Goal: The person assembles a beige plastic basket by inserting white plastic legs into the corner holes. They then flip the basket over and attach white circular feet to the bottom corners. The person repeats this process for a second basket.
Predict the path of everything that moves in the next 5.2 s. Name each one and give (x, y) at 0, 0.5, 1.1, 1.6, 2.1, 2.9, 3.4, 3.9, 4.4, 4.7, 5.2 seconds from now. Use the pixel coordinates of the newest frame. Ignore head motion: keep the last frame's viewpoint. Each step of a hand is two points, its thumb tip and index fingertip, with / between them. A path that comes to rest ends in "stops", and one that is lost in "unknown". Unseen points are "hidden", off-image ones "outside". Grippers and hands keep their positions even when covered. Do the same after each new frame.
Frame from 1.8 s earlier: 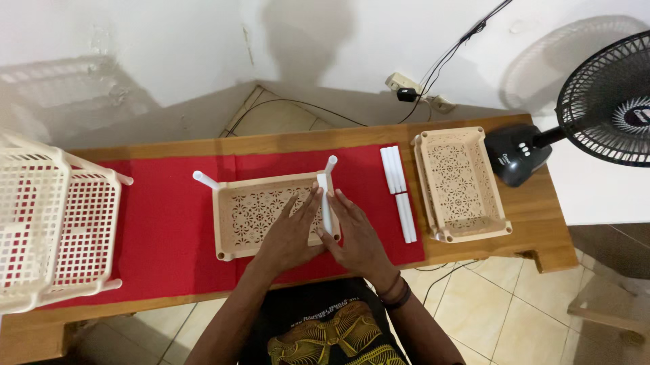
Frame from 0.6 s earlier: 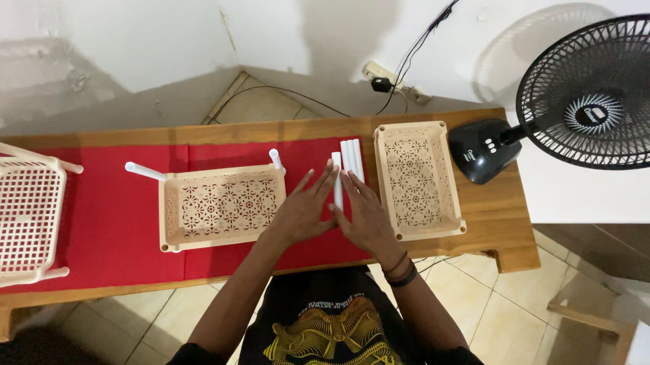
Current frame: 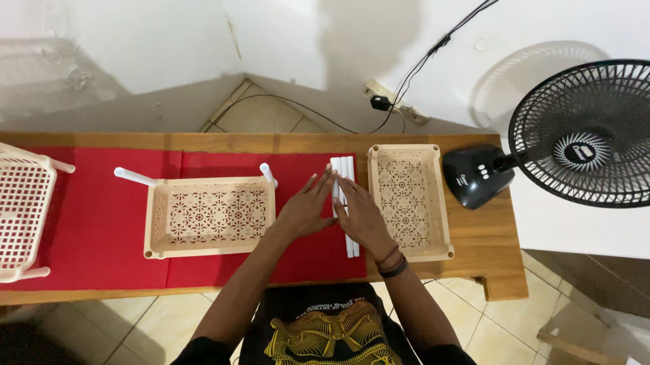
left hand: (339, 222)/(334, 170) (327, 204)/(330, 168) (328, 203)/(328, 166) (327, 204)/(330, 167) (327, 206)/(330, 168) (338, 198)/(337, 161) (330, 195)/(322, 154) (261, 195)/(239, 159) (147, 195)/(122, 161) (125, 199)/(101, 164) (142, 197)/(117, 161)
right hand: (335, 201)/(341, 177) (332, 194)/(336, 170) (330, 196)/(335, 175) (330, 201)/(336, 179) (330, 201)/(336, 179) (338, 192)/(346, 164) (330, 193)/(344, 162) (278, 204)/(288, 166) (189, 204)/(198, 166) (143, 202)/(154, 163) (121, 197)/(142, 164)

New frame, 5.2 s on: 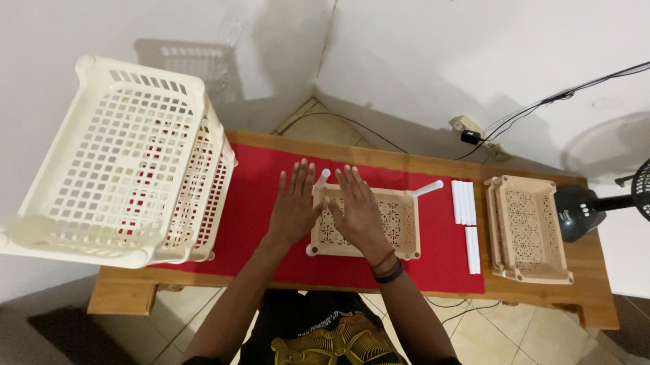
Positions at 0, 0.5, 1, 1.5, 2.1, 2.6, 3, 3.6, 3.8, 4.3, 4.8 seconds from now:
white plastic leg tube: (323, 177) (326, 174) (329, 175) (321, 177) (320, 181) (322, 182) (327, 174) (330, 175) (330, 176) (329, 188) (332, 189)
left hand: (328, 200)/(311, 165) (331, 201)/(310, 174) (331, 204)/(318, 178) (321, 206)/(313, 181) (321, 209)/(312, 183) (322, 209)/(314, 183) (335, 208)/(322, 184) (331, 199)/(316, 172) (332, 200)/(313, 173) (335, 217)/(319, 181) (342, 230)/(326, 187)
right hand: (326, 199)/(341, 171) (321, 182)/(330, 159) (320, 171)/(323, 174) (310, 162)/(325, 180) (308, 170)/(324, 185) (313, 168)/(325, 185) (325, 152)/(323, 176) (325, 152)/(325, 154) (323, 157)/(332, 133) (326, 191)/(335, 163) (331, 206)/(336, 180)

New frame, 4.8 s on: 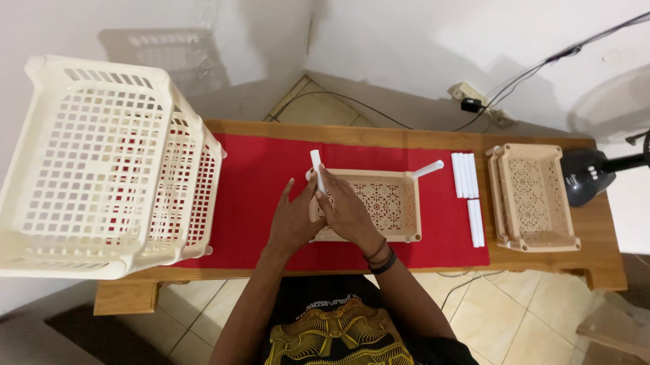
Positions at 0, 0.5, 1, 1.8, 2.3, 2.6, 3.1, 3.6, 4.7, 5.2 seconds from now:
white plastic leg tube: (319, 175) (339, 178) (393, 193) (489, 215) (512, 221) (502, 221) (480, 222) (475, 221) (478, 221) (482, 224)
left hand: (333, 216)/(313, 174) (348, 223)/(335, 176) (396, 234)/(383, 188) (486, 251)/(474, 206) (507, 255)/(495, 213) (496, 255)/(492, 215) (467, 249)/(472, 218) (466, 253)/(467, 218) (466, 242)/(474, 215) (477, 248)/(468, 212)
right hand: (319, 194)/(322, 166) (338, 193)/(343, 168) (397, 197)/(396, 176) (497, 218)/(495, 200) (526, 227)/(518, 208) (505, 236)/(506, 210) (480, 241)/(485, 215) (474, 244)/(479, 214) (479, 244)/(487, 213) (483, 241)/(492, 211)

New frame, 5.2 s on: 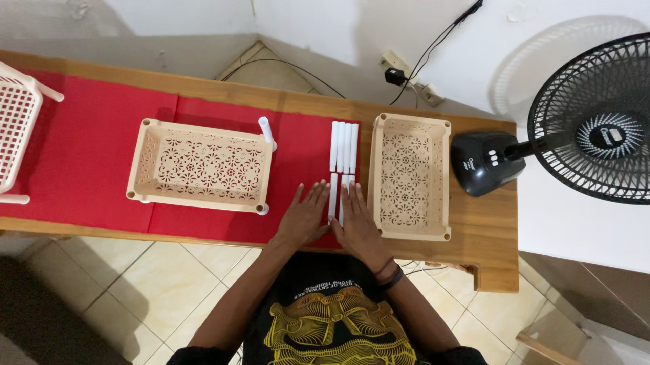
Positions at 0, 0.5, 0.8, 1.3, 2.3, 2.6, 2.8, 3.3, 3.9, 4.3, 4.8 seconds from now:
left hand: (331, 227)/(327, 187) (331, 225)/(330, 196) (332, 228)/(333, 200) (338, 221)/(336, 195) (277, 191)/(266, 154) (242, 181)/(234, 146) (227, 176)/(219, 139) (227, 173)/(224, 138) (252, 158)/(247, 124) (273, 153)/(266, 122) (276, 162)/(268, 128)
right hand: (331, 217)/(346, 185) (333, 218)/(350, 186) (335, 220)/(352, 186) (339, 218)/(356, 186) (283, 195)/(303, 158) (243, 185)/(264, 146) (224, 180)/(245, 140) (216, 170)/(242, 134) (235, 153)/(257, 121) (240, 143)/(253, 113) (266, 110)/(258, 122)

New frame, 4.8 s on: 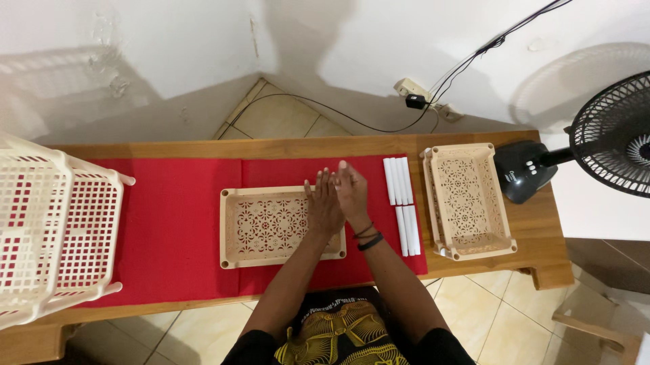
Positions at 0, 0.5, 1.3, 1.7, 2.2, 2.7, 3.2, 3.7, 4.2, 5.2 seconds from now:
white plastic leg tube: (347, 182) (346, 181) (348, 182) (352, 180) (350, 180) (346, 185) (345, 183) (346, 184) (345, 181) (337, 172)
left hand: (341, 204)/(330, 174) (345, 195)/(336, 171) (345, 196)/(338, 168) (354, 207)/(340, 175) (346, 204)/(337, 172) (343, 204)/(334, 172) (346, 193)/(337, 167) (345, 197)/(332, 172) (344, 193)/(334, 178) (343, 204)/(332, 175)
right hand: (343, 165)/(333, 176) (340, 161)/(349, 183) (342, 167)/(350, 189) (353, 164)/(351, 187) (347, 164)/(346, 187) (342, 169)/(345, 191) (339, 167)/(347, 189) (339, 167)/(348, 188) (345, 160)/(354, 182) (330, 176)/(353, 146)

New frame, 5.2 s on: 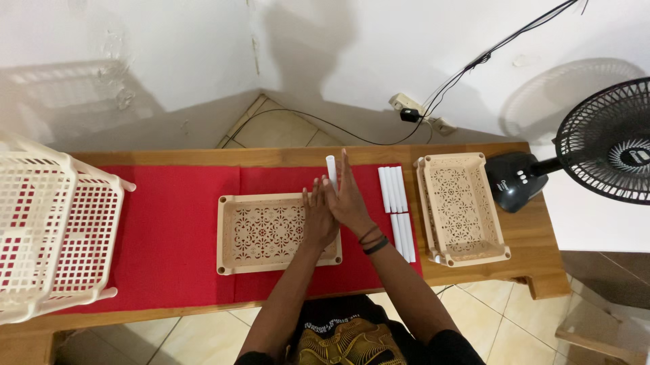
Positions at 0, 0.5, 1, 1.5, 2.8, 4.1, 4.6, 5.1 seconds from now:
white plastic leg tube: (332, 175) (335, 191) (335, 206) (336, 224) (421, 246) (404, 243) stops
left hand: (339, 208)/(328, 180) (346, 237)/(330, 199) (345, 253)/(325, 195) (343, 263)/(330, 197) (429, 277)/(419, 217) (404, 274)/(404, 221) (400, 270)/(403, 221) (408, 274)/(403, 222)
right hand: (326, 179)/(347, 150) (336, 197)/(341, 176) (335, 211)/(340, 196) (335, 219)/(339, 203) (424, 238)/(423, 217) (408, 268)/(409, 236) (408, 267)/(409, 236) (413, 268)/(413, 237)

